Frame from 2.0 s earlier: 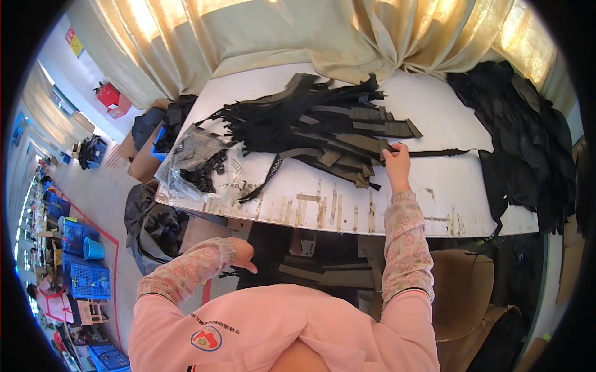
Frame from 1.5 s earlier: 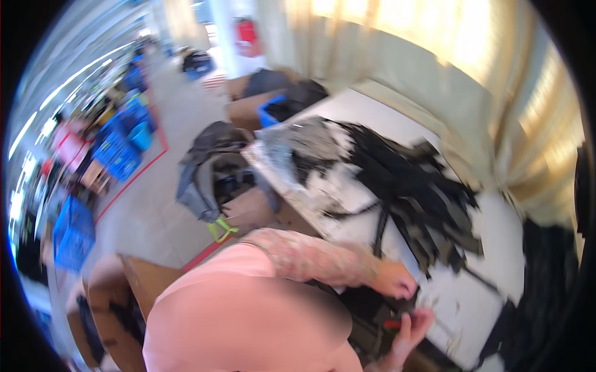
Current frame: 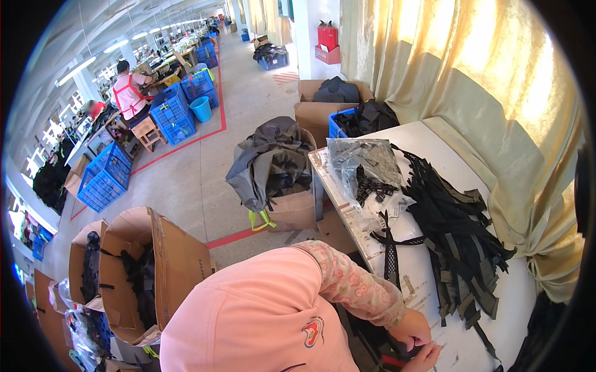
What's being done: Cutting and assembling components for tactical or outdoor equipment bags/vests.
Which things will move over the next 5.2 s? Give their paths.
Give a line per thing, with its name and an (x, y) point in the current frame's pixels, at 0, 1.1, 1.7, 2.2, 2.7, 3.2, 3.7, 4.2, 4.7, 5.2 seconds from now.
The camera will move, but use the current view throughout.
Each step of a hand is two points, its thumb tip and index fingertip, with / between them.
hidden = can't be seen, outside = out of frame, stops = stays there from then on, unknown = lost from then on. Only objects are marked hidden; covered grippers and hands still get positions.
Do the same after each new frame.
black and olive mesh strap: (382, 335) (399, 328) (413, 318) (410, 317) (406, 318) (351, 328) (358, 325) hidden hidden hidden
black and olive mesh strap: (485, 287) (485, 287) (485, 287) (485, 287) (485, 287) (485, 287) (470, 287) (386, 303) (377, 328) (370, 329)
left hand: (407, 350)/(415, 342) (420, 339)/(431, 333) (422, 330)/(418, 326) (425, 326)/(416, 323) (414, 331)/(405, 325) (316, 289)/(321, 277) (435, 276)/(435, 271) (323, 271)/(329, 265) (415, 326)/(413, 322) (399, 334)/(401, 324)
right hand: (435, 344)/(429, 347) (429, 349)/(435, 346) (440, 350)/(437, 348) (435, 346)/(436, 341) (414, 335)/(422, 329) (364, 368)/outside (412, 311)/(409, 305) (438, 328)/(442, 325) (426, 332)/(436, 329) (407, 334)/(415, 323)

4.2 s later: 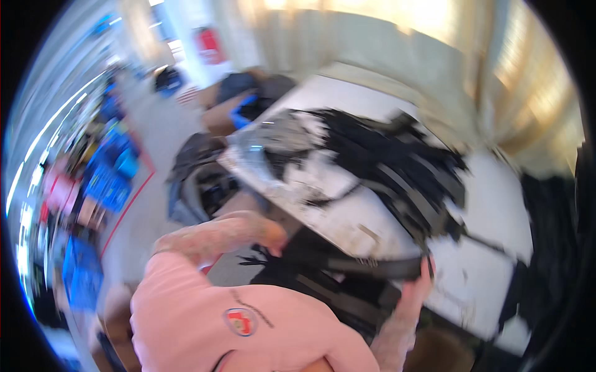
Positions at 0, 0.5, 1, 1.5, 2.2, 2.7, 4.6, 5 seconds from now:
black and olive mesh strap: (349, 265) (359, 290) (354, 293) (352, 287) (357, 275) (345, 281) hidden hidden
black and olive mesh strap: hidden hidden hidden hidden hidden hidden (353, 277) (351, 257)
left hand: (281, 261)/(284, 252) (397, 270)/(394, 266) (386, 284)/(383, 274) (373, 286)/(372, 278) (378, 267)/(385, 267) (378, 278)/(369, 279) (387, 276)/(384, 268) (379, 285)/(379, 278)
right hand: (425, 259)/(428, 254) (406, 274)/(416, 267) (392, 282)/(395, 268) (393, 277)/(389, 283) (383, 287)/(385, 286) (388, 286)/(389, 289) (398, 276)/(405, 270) (397, 273)/(394, 282)

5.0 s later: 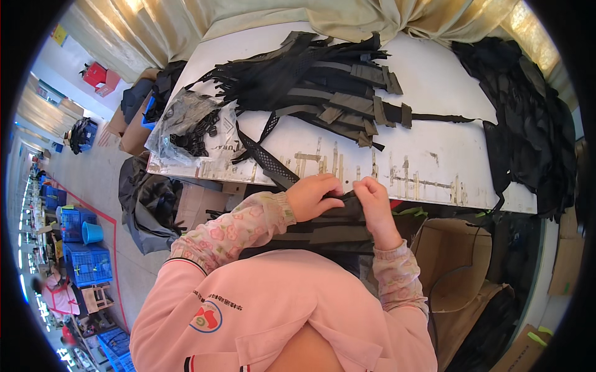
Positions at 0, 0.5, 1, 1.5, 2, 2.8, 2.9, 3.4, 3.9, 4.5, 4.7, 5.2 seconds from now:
black and olive mesh strap: (303, 191) (306, 200) (304, 206) (314, 207) (310, 234) hidden hidden hidden hidden hidden hidden hidden
black and olive mesh strap: hidden hidden hidden hidden (327, 96) (316, 193) (315, 197) (314, 203) (307, 217) (307, 225) (305, 227) (306, 211)
left hand: (341, 204)/(337, 198) (331, 180)/(340, 179) (339, 188)/(335, 185) (320, 217)/(313, 211) (261, 246)/(259, 233) (343, 176)/(337, 174) (346, 177)/(340, 176) (350, 183)/(344, 179) (345, 204)/(335, 196) (340, 212)/(334, 204) (340, 212)/(335, 206) (331, 192)/(341, 191)
right hand: (356, 184)/(357, 194) (352, 202)/(344, 198) (359, 189)/(362, 186) (359, 200)/(363, 199) (392, 157)/(398, 159) (358, 199)/(364, 186) (358, 194)/(365, 178) (356, 188)/(362, 170) (352, 188)/(355, 187) (349, 200)/(352, 203) (346, 201)/(346, 204) (349, 209)/(335, 201)

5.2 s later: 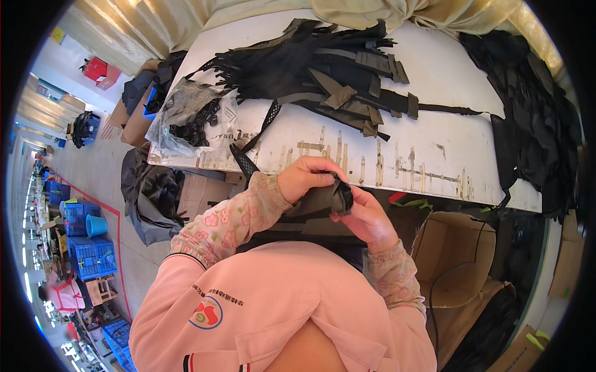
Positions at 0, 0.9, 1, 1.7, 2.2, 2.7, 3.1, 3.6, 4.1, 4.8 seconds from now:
black and olive mesh strap: (307, 202) (309, 205) (315, 212) (313, 225) hidden hidden hidden hidden hidden hidden
black and olive mesh strap: (305, 97) (305, 97) (305, 97) (303, 99) (322, 206) (329, 203) (322, 217) (318, 221) (310, 206) (309, 213)
left hand: (333, 183)/(344, 182) (328, 206)/(328, 203) (305, 230)/(306, 220) (278, 222)/(274, 214) (347, 201)/(363, 183) (364, 185)/(359, 179) (355, 206)/(346, 197) (344, 207)/(339, 200) (334, 177)/(342, 177) (344, 196)/(337, 198)
right hand: (352, 200)/(337, 192) (360, 194)/(360, 194) (379, 201)/(379, 201) (336, 99)/(330, 109) (371, 217)/(376, 212) (377, 188)/(380, 173) (363, 188)/(365, 186) (356, 188)/(356, 193) (354, 203)/(347, 195) (358, 193)/(360, 184)

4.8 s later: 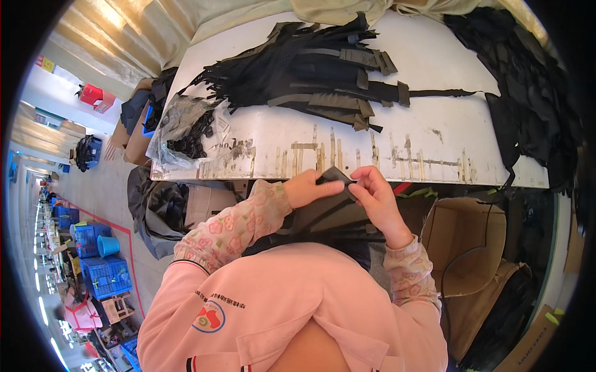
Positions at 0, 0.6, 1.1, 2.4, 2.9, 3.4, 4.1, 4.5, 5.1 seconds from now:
black and olive mesh strap: (309, 213) (318, 222) hidden hidden hidden hidden hidden hidden hidden
black and olive mesh strap: (312, 99) (312, 99) (306, 151) (306, 206) (305, 194) (299, 203) (309, 217) hidden hidden
black and olive mesh strap: hidden hidden (308, 105) (308, 105) (308, 105) (308, 105) (311, 108) (298, 155) (296, 179)
left hand: (340, 192)/(335, 195) (290, 238)/(286, 226) (321, 159)/(326, 135) (335, 190)/(331, 184) (325, 165)/(331, 161) (330, 176)/(326, 180) (314, 233)/(318, 205) (328, 174)/(329, 161) (339, 184)/(332, 177)
right hand: (353, 187)/(355, 179) (376, 121)/(382, 133) (349, 195)/(356, 191) (345, 173)/(344, 183) (349, 185)/(341, 182) (349, 178)/(352, 179) (361, 125)/(363, 134) (348, 183)/(354, 172) (345, 179)/(344, 170)

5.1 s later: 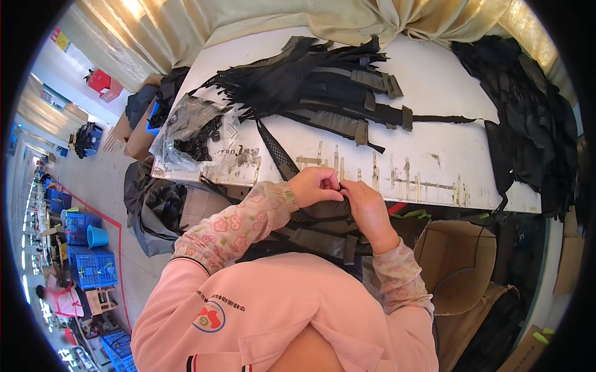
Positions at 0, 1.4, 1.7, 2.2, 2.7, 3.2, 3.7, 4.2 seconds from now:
black and olive mesh strap: (300, 191) (305, 196) (306, 198) (298, 205) (313, 206) (314, 236) hidden hidden
black and olive mesh strap: (315, 118) (315, 118) (315, 118) (315, 118) (315, 118) (315, 118) (311, 175) (307, 200)
left hand: (341, 199)/(334, 192) (318, 177)/(334, 179) (322, 180)/(338, 183) (332, 192)/(336, 183) (310, 226)/(307, 216) (271, 252)/(265, 238) (319, 186)/(327, 174) (347, 186)/(341, 185)
right hand: (347, 194)/(347, 186) (350, 198)/(347, 195) (340, 199)/(334, 198) (369, 184)/(371, 181) (385, 193)/(388, 198) (370, 149)/(379, 153) (345, 201)/(350, 196) (357, 196)/(366, 182)

